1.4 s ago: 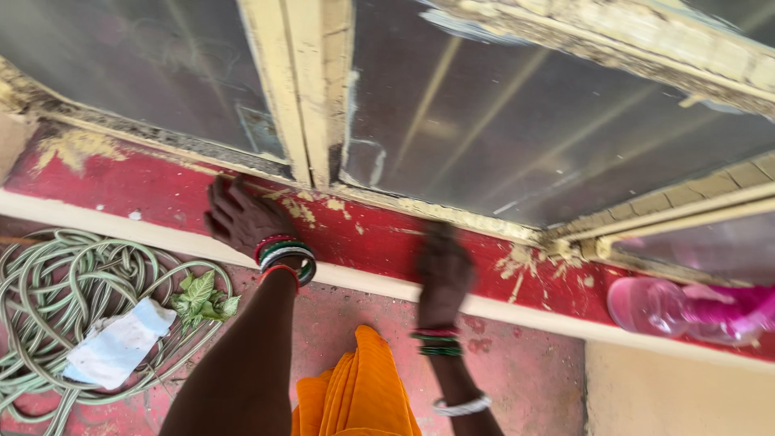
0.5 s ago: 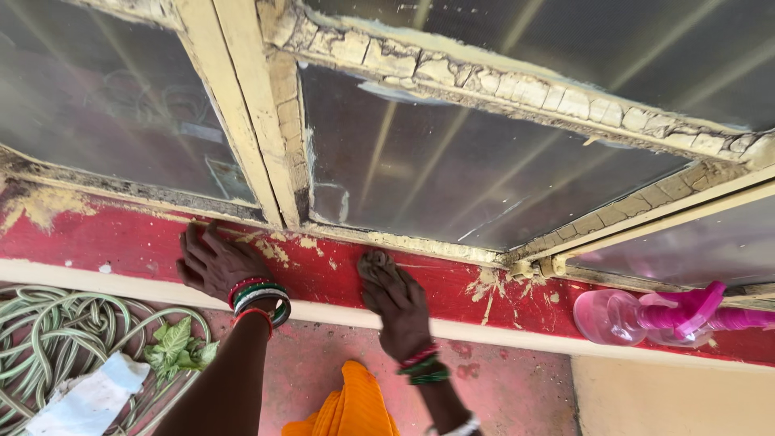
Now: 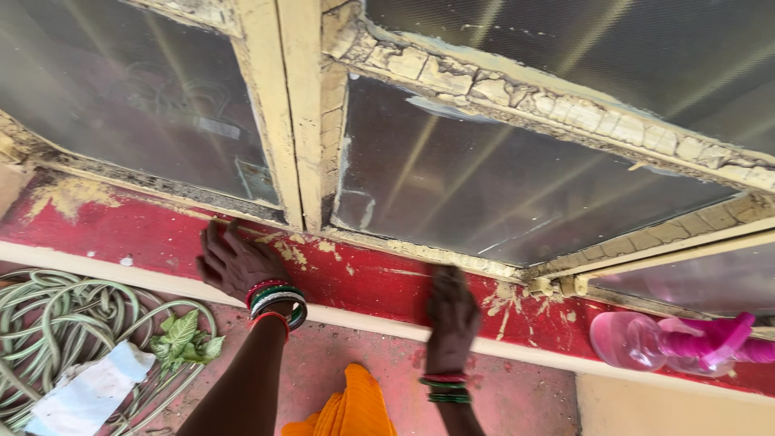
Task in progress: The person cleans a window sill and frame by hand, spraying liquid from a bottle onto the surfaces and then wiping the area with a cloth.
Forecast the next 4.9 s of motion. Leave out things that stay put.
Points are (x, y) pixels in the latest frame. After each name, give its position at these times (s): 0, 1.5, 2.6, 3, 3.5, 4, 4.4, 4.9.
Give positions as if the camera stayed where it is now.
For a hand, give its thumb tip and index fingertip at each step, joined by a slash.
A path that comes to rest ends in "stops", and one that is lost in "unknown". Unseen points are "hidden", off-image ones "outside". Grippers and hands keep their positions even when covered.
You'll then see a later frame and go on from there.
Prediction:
dark brown cloth: (446, 283) (306, 276) (362, 268) (501, 308) (508, 314) (506, 324) (490, 354) (492, 298)
left hand: (251, 239)/(233, 222) (245, 247)/(229, 220) (245, 249)/(225, 222) (236, 246)/(220, 225) (311, 293)/(323, 262) (412, 371)/(415, 316) (397, 384)/(409, 307) (388, 376)/(409, 304)
right hand: (438, 302)/(435, 280) (331, 302)/(315, 288) (374, 294)/(365, 275) (496, 342)/(498, 315) (504, 347)/(506, 319) (518, 371)/(499, 338) (500, 349)/(509, 322) (525, 331)/(529, 313)

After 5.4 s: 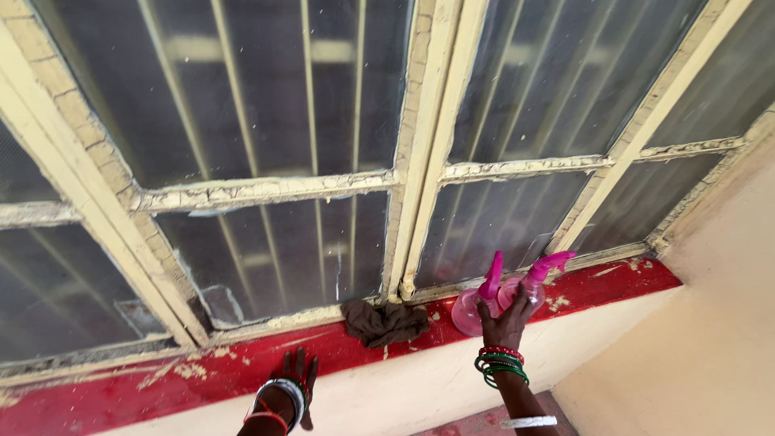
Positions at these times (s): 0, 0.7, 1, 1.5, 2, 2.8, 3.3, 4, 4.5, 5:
pink spray bottle: (478, 300) (465, 306) (466, 303) (466, 320) (379, 332) (471, 296) stops
pink spray bottle: (530, 285) (530, 285) (530, 285) (530, 285) (530, 285) (530, 285) (530, 285) (536, 286) (535, 299) (500, 372)
left hand: (313, 429)/(313, 358) (321, 398)/(312, 360) (324, 395)/(313, 359) (329, 411)/(315, 361) (313, 431)/(312, 362) (324, 427)/(316, 359) (315, 427)/(318, 358) (378, 382)/(369, 343) (368, 391)/(364, 351) (366, 392)/(364, 354)
right hand: (479, 300)/(521, 282) (456, 297)/(467, 278) (457, 291)/(472, 283) (451, 310)/(468, 299) (368, 332)/(375, 314) (464, 283)/(476, 266) (476, 314)/(497, 285) (516, 271)/(550, 264) (534, 291)/(550, 286) (494, 364)/(493, 353)

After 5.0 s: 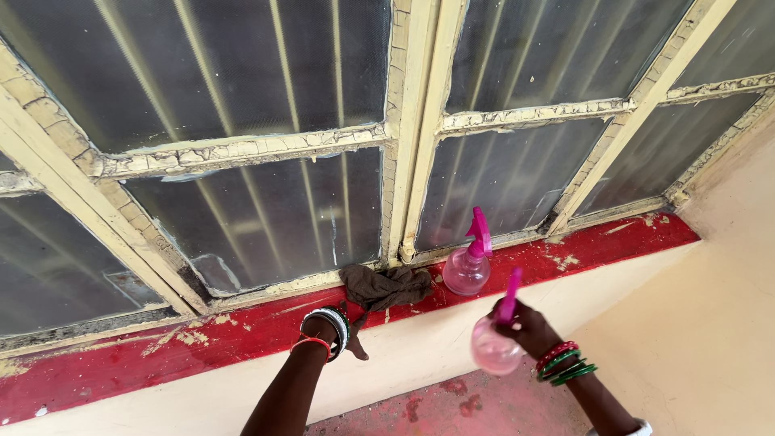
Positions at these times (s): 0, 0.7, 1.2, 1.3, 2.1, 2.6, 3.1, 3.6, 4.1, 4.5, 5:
pink spray bottle: (500, 333) (346, 307) (347, 311) (346, 311) (337, 310) (370, 298) (389, 272) (298, 284) (395, 282) (309, 306) (412, 300)
left hand: (365, 354)/(363, 317) (284, 363)/(284, 322) (288, 382)/(285, 326) (289, 385)/(286, 325) (282, 388)/(280, 327) (272, 371)/(275, 332) (272, 348)/(278, 327) (241, 299)/(262, 274) (148, 261)/(168, 222) (173, 260)/(188, 218) (190, 260)/(203, 219)
right hand: (493, 326)/(493, 315) (342, 313)/(342, 284) (325, 310)/(347, 266) (324, 305)/(346, 267) (321, 289)/(330, 267) (363, 274)/(367, 249) (388, 252)/(400, 222) (283, 267)/(278, 239) (385, 258)/(403, 237) (293, 299)/(287, 277) (395, 282)/(407, 255)

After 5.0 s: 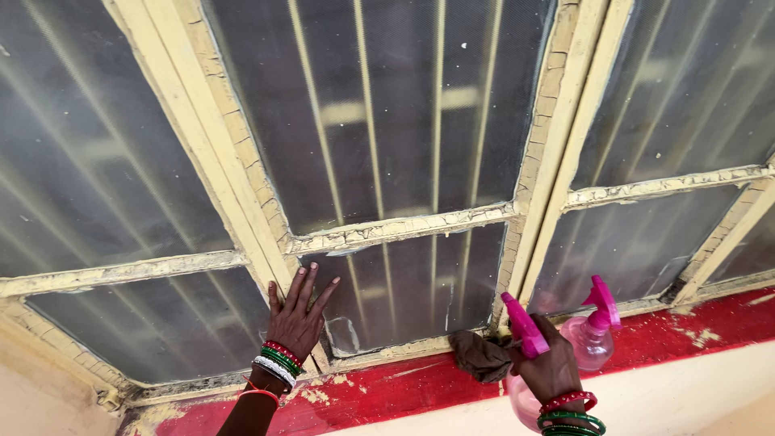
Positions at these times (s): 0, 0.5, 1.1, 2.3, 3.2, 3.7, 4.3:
pink spray bottle: (529, 367) (468, 369) (517, 376) (553, 364) (536, 375) (538, 396) (514, 389)
left hand: (320, 315)/(336, 279) (325, 315)/(340, 280) (323, 319)/(339, 287) (445, 266)/(501, 248) (462, 260)/(486, 247) (467, 259)/(475, 256) (460, 274)/(472, 267)
right hand: (512, 347)/(522, 319) (449, 357)/(448, 335) (506, 367)/(508, 330) (542, 346)/(563, 311) (526, 358)/(553, 331) (530, 375)/(546, 352) (504, 370)/(525, 339)

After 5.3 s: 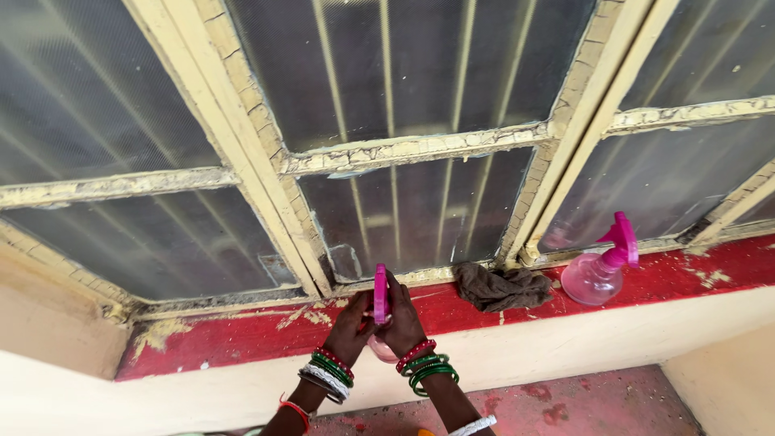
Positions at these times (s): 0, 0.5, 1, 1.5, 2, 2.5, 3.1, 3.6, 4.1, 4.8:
dark brown cloth: (504, 287) (504, 287) (482, 283) (481, 269) (518, 164) (543, 70) (546, 71) (521, 162) (559, 124) (609, 131)
pink spray bottle: (383, 319) (307, 306) (314, 300) stops
left hand: (379, 323)/(382, 295) (301, 303)/(294, 283) (261, 294)/(257, 271) (322, 243)/(332, 224) (412, 150)/(439, 127) (422, 155)/(451, 100) (421, 160)/(453, 104) stops
right hand: (370, 329)/(385, 269) (438, 298)/(437, 277) (483, 297)/(489, 268) (501, 263)/(514, 254) (518, 177)/(538, 180) (490, 152)/(517, 132) (501, 160)/(500, 136) (473, 210)/(503, 186) (497, 196)/(528, 152) (549, 190)/(576, 161)

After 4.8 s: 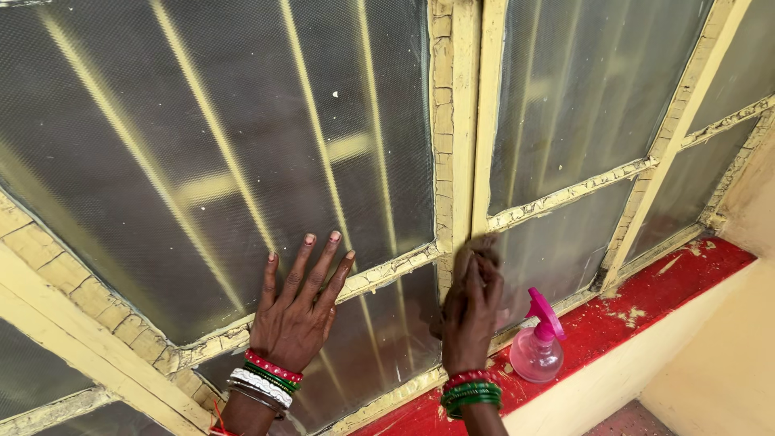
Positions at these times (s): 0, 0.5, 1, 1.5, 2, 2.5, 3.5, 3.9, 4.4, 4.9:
dark brown cloth: (472, 269) (463, 289) (465, 327) (454, 357) (452, 344) (453, 345) (441, 325) (464, 293) (449, 275) (460, 274)
right hand: (463, 294)/(475, 264) (457, 299)/(464, 270) (453, 330)/(466, 307) (451, 359)/(468, 336) (448, 351)/(465, 326) (456, 352)/(465, 322) (437, 336)/(438, 307) (467, 290)/(478, 258) (450, 299)/(448, 267) (465, 298)/(468, 275)

